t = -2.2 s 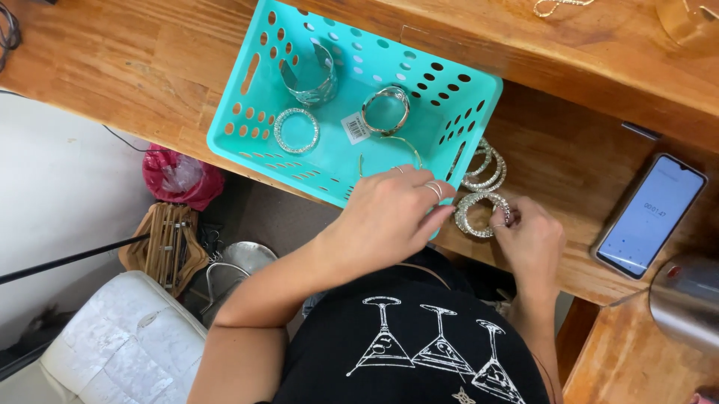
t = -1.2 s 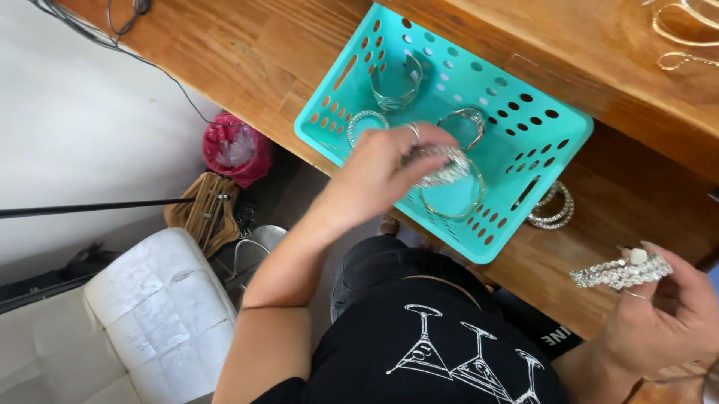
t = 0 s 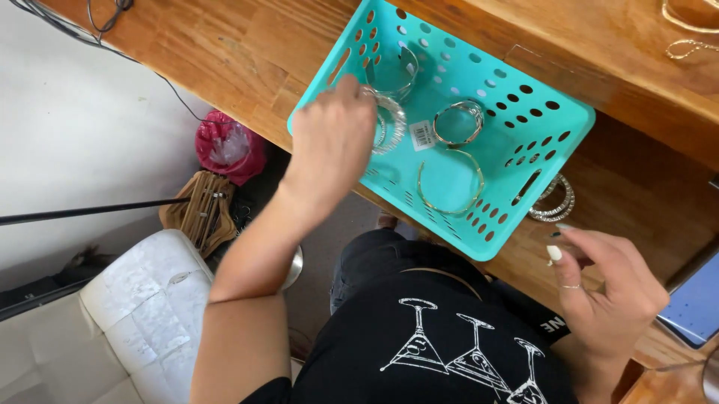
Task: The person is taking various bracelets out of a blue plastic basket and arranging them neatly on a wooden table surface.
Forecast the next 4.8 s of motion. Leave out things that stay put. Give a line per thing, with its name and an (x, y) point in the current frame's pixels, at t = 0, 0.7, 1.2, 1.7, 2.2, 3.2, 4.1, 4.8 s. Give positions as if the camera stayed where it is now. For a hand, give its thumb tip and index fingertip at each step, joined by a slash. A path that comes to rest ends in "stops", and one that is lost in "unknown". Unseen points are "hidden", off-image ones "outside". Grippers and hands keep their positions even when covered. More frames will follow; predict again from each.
rhinestone bracelet: (380, 121) (372, 127) (366, 131) (366, 131) (366, 131) (366, 131) (366, 131) hidden
rhinestone bracelet: (384, 121) (374, 126) (367, 130) (367, 130) (367, 130) (367, 130) (367, 130) hidden
rhinestone bracelet: (552, 199) (553, 194) (562, 197) (615, 228) (568, 278) (408, 156) stops
rhinestone bracelet: (543, 187) (553, 195) (559, 200) (640, 220) (588, 265) (409, 158) stops
rhinestone bracelet: hidden hidden hidden hidden hidden (555, 224) (462, 202) hidden
left hand: (333, 126)/(350, 131) (389, 143)/(384, 107) (484, 249)/(487, 244) (572, 279)/(626, 223) (565, 318)/(620, 234) (411, 194)/(427, 126) (436, 224)/(435, 213) (681, 32)/outside
right hand: (561, 240)/(566, 234) (527, 225)/(538, 202) (539, 220)/(554, 209) (649, 239)/(643, 234) (623, 276)/(561, 282) (531, 244)/(552, 228) (522, 258)/(529, 239) (594, 253)/(595, 245)

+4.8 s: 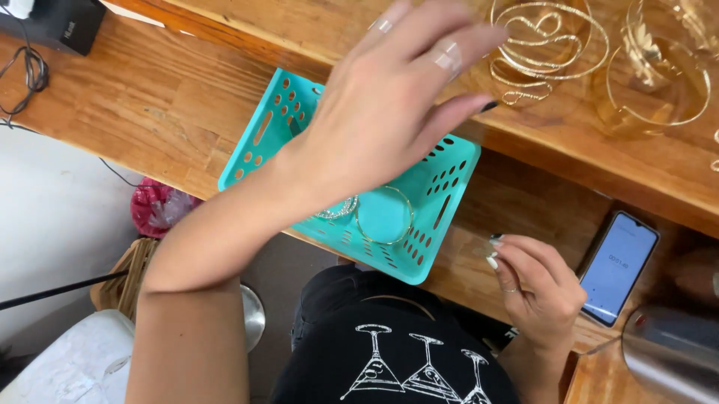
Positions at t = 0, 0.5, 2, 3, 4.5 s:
polished silver bangle: (380, 165) (380, 165) (380, 165) (380, 165) (393, 142)
gold wire swirl armlet: (546, 47) (617, 57) (386, 214) stops
wide gold bangle: hidden hidden (540, 25) (334, 155) (384, 211)
smooth gold cuff: (652, 88) (652, 88) (648, 118) (387, 214) (384, 213)
gold leaf cuff: (667, 36) (667, 36) (667, 36) (667, 36) (429, 201)
left hand: (491, 90)/(496, 37) (588, 3)/(584, 35) (513, 81)/(543, 2) (330, 199)/(319, 192) (375, 158)/(370, 162)
right hand: (497, 256)/(497, 250) (597, 207)/(598, 207) (625, 134)/(640, 128) (408, 234)/(416, 240) (441, 224)/(437, 221)

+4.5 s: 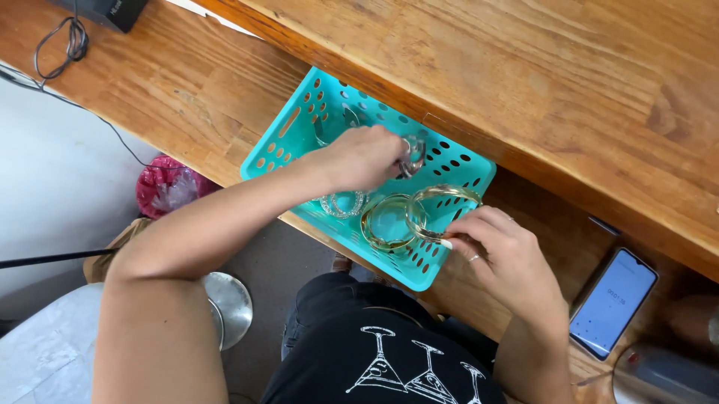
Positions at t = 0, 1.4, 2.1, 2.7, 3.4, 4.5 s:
rhinestone bracelet: (343, 199) (343, 199) (343, 199) (343, 199) (348, 177) (432, 233)
rhinestone bracelet: (347, 199) (347, 199) (347, 199) (347, 199) (350, 177) (438, 239)
rhinestone bracelet: hidden hidden hidden hidden (346, 174) (588, 97)
polished silver bangle: (410, 155) (325, 131) stops
gold leaf cuff: (443, 213) (390, 183) stops
left hand: (391, 168)/(385, 171) (376, 273)/(399, 244) (334, 217)/(335, 196) (322, 175)/(324, 191) (302, 172)/(321, 177) (412, 215)/(428, 205)

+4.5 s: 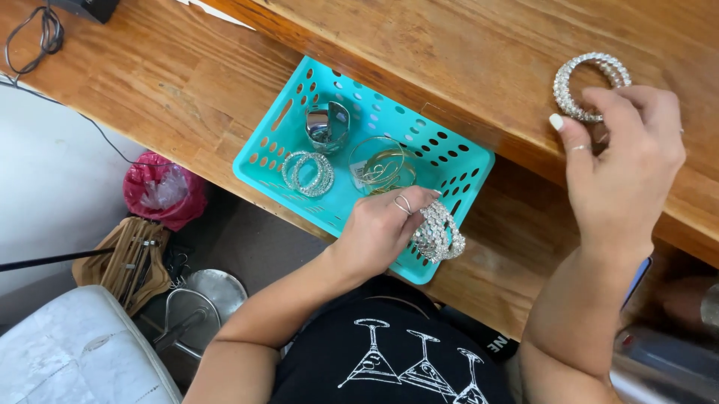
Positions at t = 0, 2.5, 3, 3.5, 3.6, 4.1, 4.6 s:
rhinestone bracelet: (443, 236) (657, 131) stops
wide silver cutout cuff: (329, 126) (343, 119) (413, 93) (517, 54) stops
polished silver bangle: (321, 123) hidden hidden hidden hidden (367, 124) (480, 259)
left hand: (414, 212)/(431, 201) (324, 141)/(330, 133) unknown

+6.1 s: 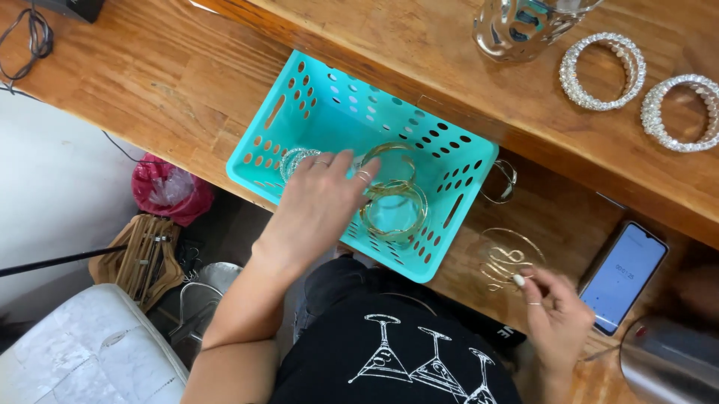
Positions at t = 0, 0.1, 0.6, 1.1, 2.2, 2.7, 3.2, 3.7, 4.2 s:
rhinestone bracelet: (298, 166) (298, 165) (300, 163) (322, 165) (351, 177) (450, 247) (460, 268) (470, 287) (588, 229)
rhinestone bracelet: (303, 167) (303, 166) (303, 163) (324, 166) (369, 190) (475, 297) (521, 261) (518, 252) (518, 252)
rhinestone bracelet: (307, 168) (307, 167) (306, 162) (326, 163) (545, 201) stops
gold wire swirl armlet: (508, 261) (484, 260) (474, 225) stops
left hand: (364, 198)/(377, 164) (339, 196)/(335, 176) (314, 188)/(319, 188) (325, 165)/(326, 156) (374, 212)/(387, 159) (456, 317)/(473, 296) (413, 251)/(433, 198) (457, 289)/(484, 257) (395, 211)/(394, 172)
right hand: (521, 278)/(525, 269) (497, 277)/(498, 267) (495, 254)/(507, 235) (514, 266)/(518, 260) (533, 217)/(542, 212) (480, 288)/(487, 265) (539, 252)/(532, 251) (516, 312)/(504, 271) (577, 245)/(584, 236)

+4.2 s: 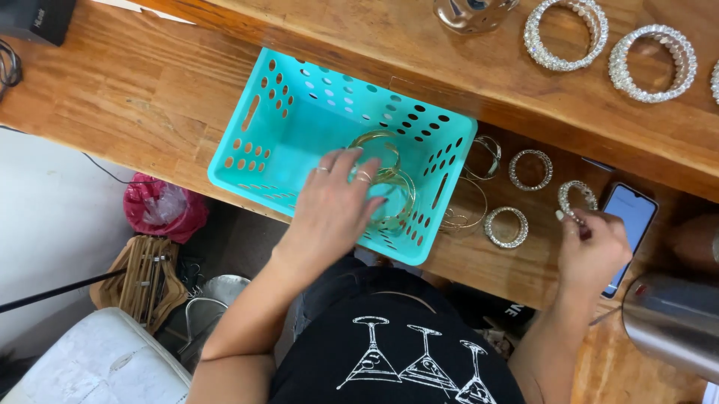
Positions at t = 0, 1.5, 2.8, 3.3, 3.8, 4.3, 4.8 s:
gold wire swirl armlet: (389, 199) (389, 199) hidden (385, 195) (388, 170) (438, 189) (430, 189)
wide gold bangle: (389, 196) (390, 193) (537, 233) hidden hidden hidden hidden
smooth gold cuff: (388, 200) (388, 200) hidden (388, 197) (388, 172) (418, 177) (412, 176)
gold leaf cuff: (374, 155) (620, 16) (578, 42) stops
left hand: (382, 201)/(378, 162) (395, 225)/(395, 201) (449, 233)/(448, 171) (392, 229)/(390, 216) (383, 181)/(374, 191) (418, 202)/(418, 187) (427, 207)/(404, 177)
right hand: (569, 217)/(574, 207) (589, 68)/(602, 62) (584, 209)/(576, 225) unknown

